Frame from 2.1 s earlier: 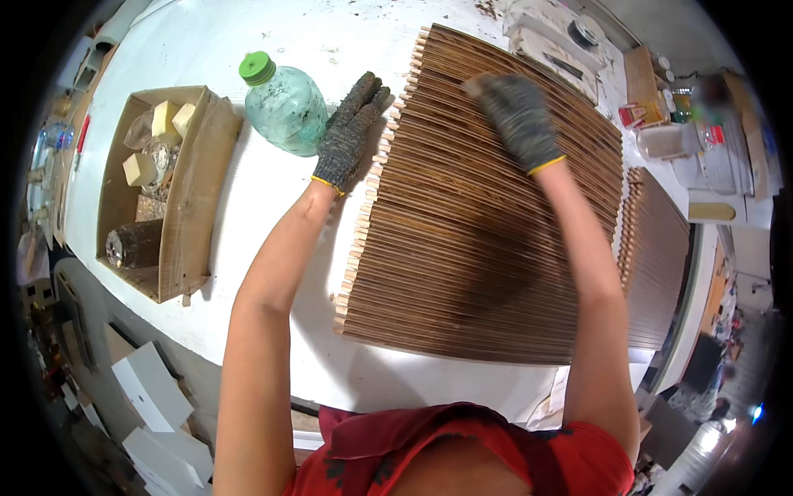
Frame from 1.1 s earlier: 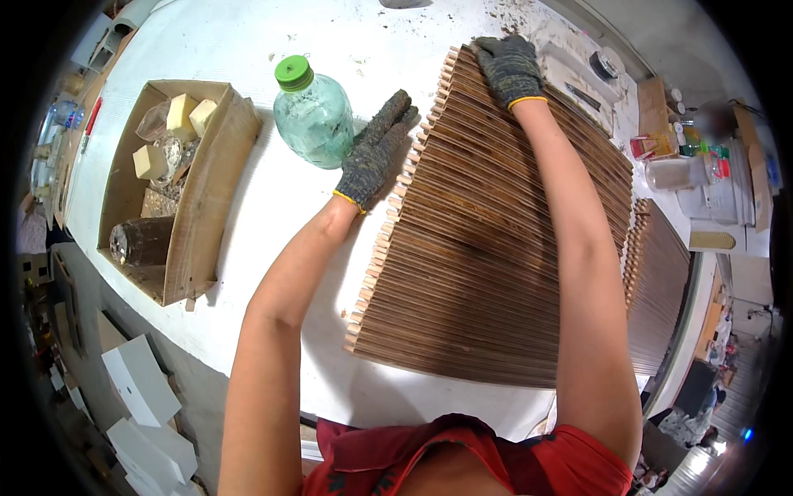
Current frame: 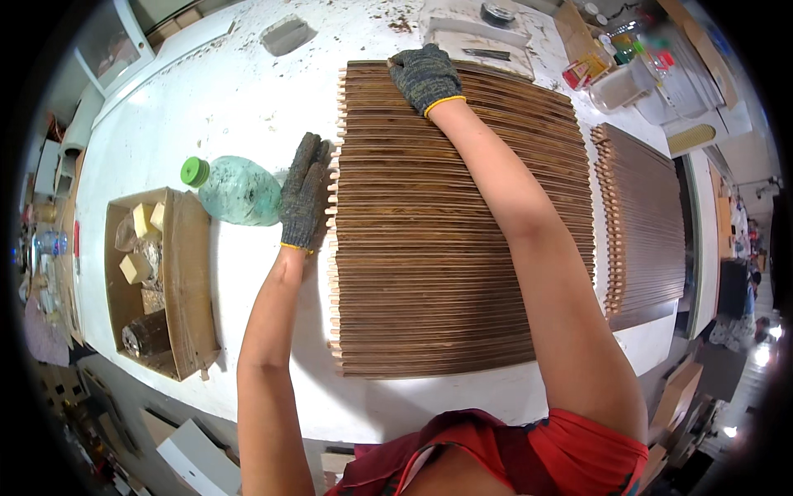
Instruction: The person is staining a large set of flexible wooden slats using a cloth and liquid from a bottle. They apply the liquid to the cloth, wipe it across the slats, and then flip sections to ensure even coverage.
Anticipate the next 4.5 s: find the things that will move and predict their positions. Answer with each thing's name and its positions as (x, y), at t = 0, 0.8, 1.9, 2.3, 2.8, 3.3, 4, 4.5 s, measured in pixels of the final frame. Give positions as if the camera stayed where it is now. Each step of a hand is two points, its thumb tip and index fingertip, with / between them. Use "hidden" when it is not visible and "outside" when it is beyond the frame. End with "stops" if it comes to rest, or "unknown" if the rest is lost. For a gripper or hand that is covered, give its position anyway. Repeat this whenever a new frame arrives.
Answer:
small brown sanding block: (394, 63) (544, 92) (570, 106) (574, 115) (573, 127) (552, 130) (459, 103) (394, 94)
right hand: (390, 66)/(398, 62) (542, 89)/(545, 92) (563, 101)/(570, 103) (572, 112)/(575, 118) (571, 125)/(573, 125) (557, 141)/(550, 127) (468, 113)/(451, 99) (394, 100)/(389, 93)

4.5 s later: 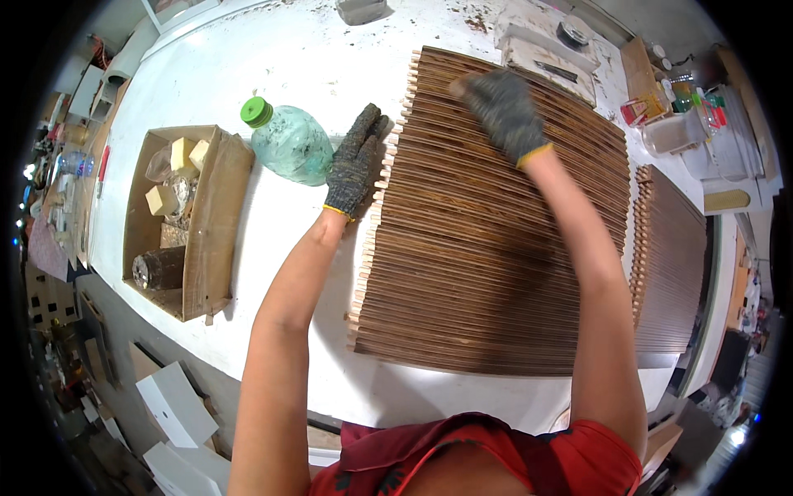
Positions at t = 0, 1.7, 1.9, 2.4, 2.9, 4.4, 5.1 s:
small brown sanding block: (461, 88) (632, 214) (581, 234) (508, 255) (451, 250) (457, 58) (529, 126)
left hand: (375, 138)/(372, 109) (360, 139)/(353, 108) (361, 140)/(353, 108) (363, 139)/(355, 107) (363, 139)/(357, 108) stops
right hand: (460, 93)/(457, 86) (620, 218)/(620, 211) (594, 249)/(591, 231) (529, 268)/(517, 251) (479, 258)/(460, 234) (449, 62)/(450, 58) (537, 141)/(535, 133)

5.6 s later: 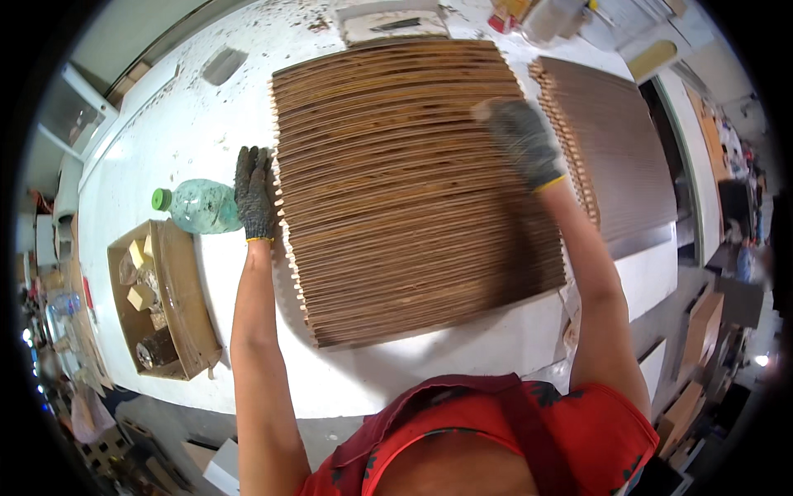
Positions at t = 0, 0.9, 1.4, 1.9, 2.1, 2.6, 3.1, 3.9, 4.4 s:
small brown sanding block: (484, 112) (572, 175) (581, 196) (536, 169) (425, 284) (408, 231) (371, 162) (307, 311) (364, 267)
left hand: (258, 168)/(247, 151) (346, 340)/(290, 317) (336, 334)/(291, 312) (340, 338)/(296, 314) (344, 338)/(295, 315) (354, 335)/(303, 313) (357, 332)/(293, 315) stops
right hand: (490, 130)/(483, 120) (556, 179)/(548, 171) (563, 199)/(558, 192) (531, 184)/(520, 172) (449, 272)/(430, 265) (427, 232)/(409, 222) (379, 162)/(367, 166) (316, 292)/(313, 289) (396, 231)/(377, 219)

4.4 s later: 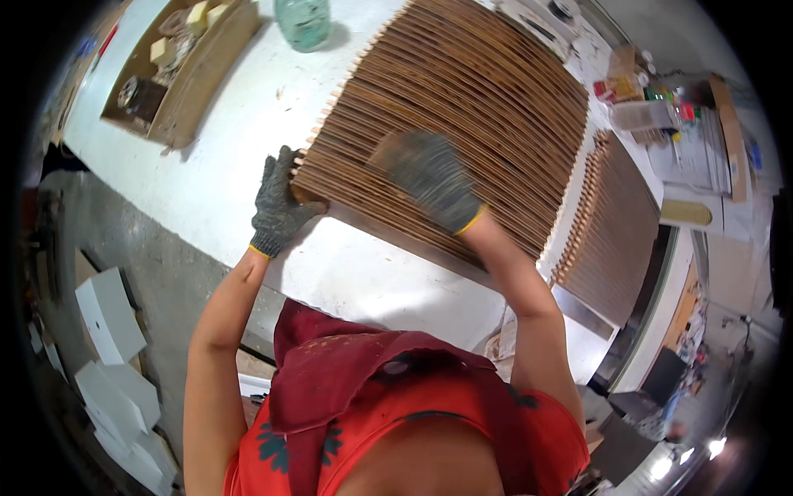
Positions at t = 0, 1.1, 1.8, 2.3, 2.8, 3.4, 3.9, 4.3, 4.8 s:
small brown sanding block: (385, 151) (589, 133) (379, 256) (254, 170) (220, 142) stops
stained white cloth: (503, 345) (503, 345) (503, 345) (503, 345) (537, 334) (398, 208) (467, 243) (520, 250) (356, 192)
left hand: (320, 206)/(288, 150) (326, 206)/(291, 153) (388, 290)/(355, 238) (260, 193)/(223, 169) (246, 179)/(208, 145) (329, 208)/(308, 139) (331, 209)/(308, 140) (330, 203)/(317, 122) (334, 203)/(321, 124)
right hand: (430, 146)/(423, 127) (586, 125)/(590, 126) (394, 279)/(390, 254) (502, 324)/(524, 314) (552, 328)/(558, 321) (393, 221)/(407, 189) (466, 263)/(457, 237) (521, 266)/(544, 254) (350, 173)/(345, 150)

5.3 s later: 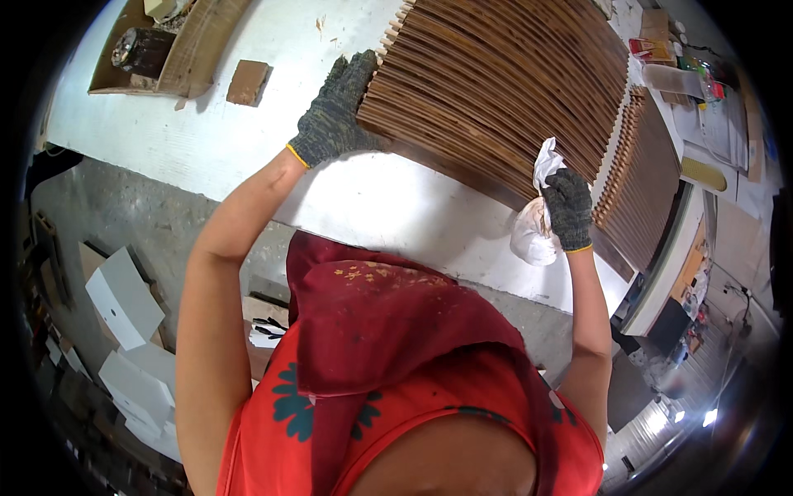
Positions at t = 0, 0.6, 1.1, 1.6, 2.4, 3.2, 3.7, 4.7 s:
stained white cloth: (543, 205) (422, 105) (555, 178) (470, 134) (534, 174) (519, 170) (569, 197) (524, 74)
left hand: (389, 140)/(373, 57) (369, 121)/(377, 89) (376, 139)/(364, 58) (365, 122)/(361, 57) (370, 138)/(360, 57) (367, 137)/(357, 56) (370, 135)/(360, 56) (362, 142)/(366, 46)
right hand: (545, 188)/(547, 178) (367, 90)/(371, 78) (526, 165)/(562, 157) (458, 123)/(473, 93) (513, 167)/(513, 151) (488, 158)/(490, 153) (554, 198)/(562, 188) (485, 69)/(492, 50)

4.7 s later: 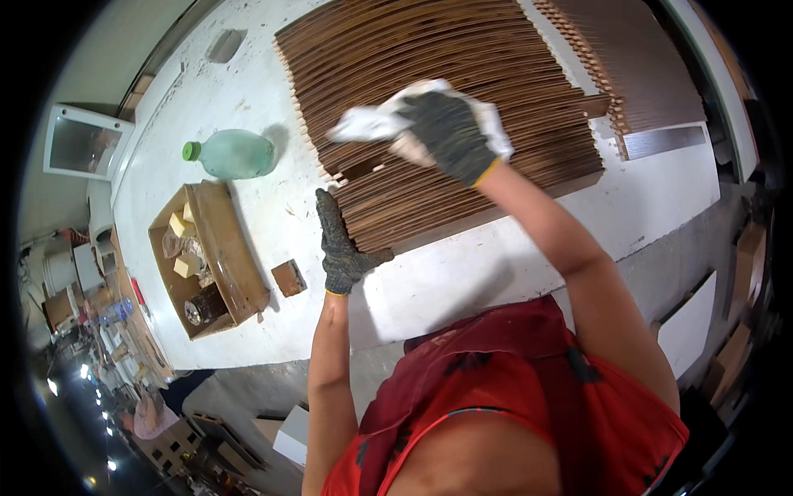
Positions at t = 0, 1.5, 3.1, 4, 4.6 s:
stained white cloth: (415, 120) (581, 80) (415, 9) outside (342, 30)
left hand: (392, 254)/(329, 197) (286, 147)/(284, 131) (279, 81)/(273, 77) (285, 50)/(271, 50) (287, 46)/(275, 38)
right hand: (405, 133)/(395, 112) (587, 61)/(583, 48) (420, 2)/outside outside (323, 25)/(338, 8)

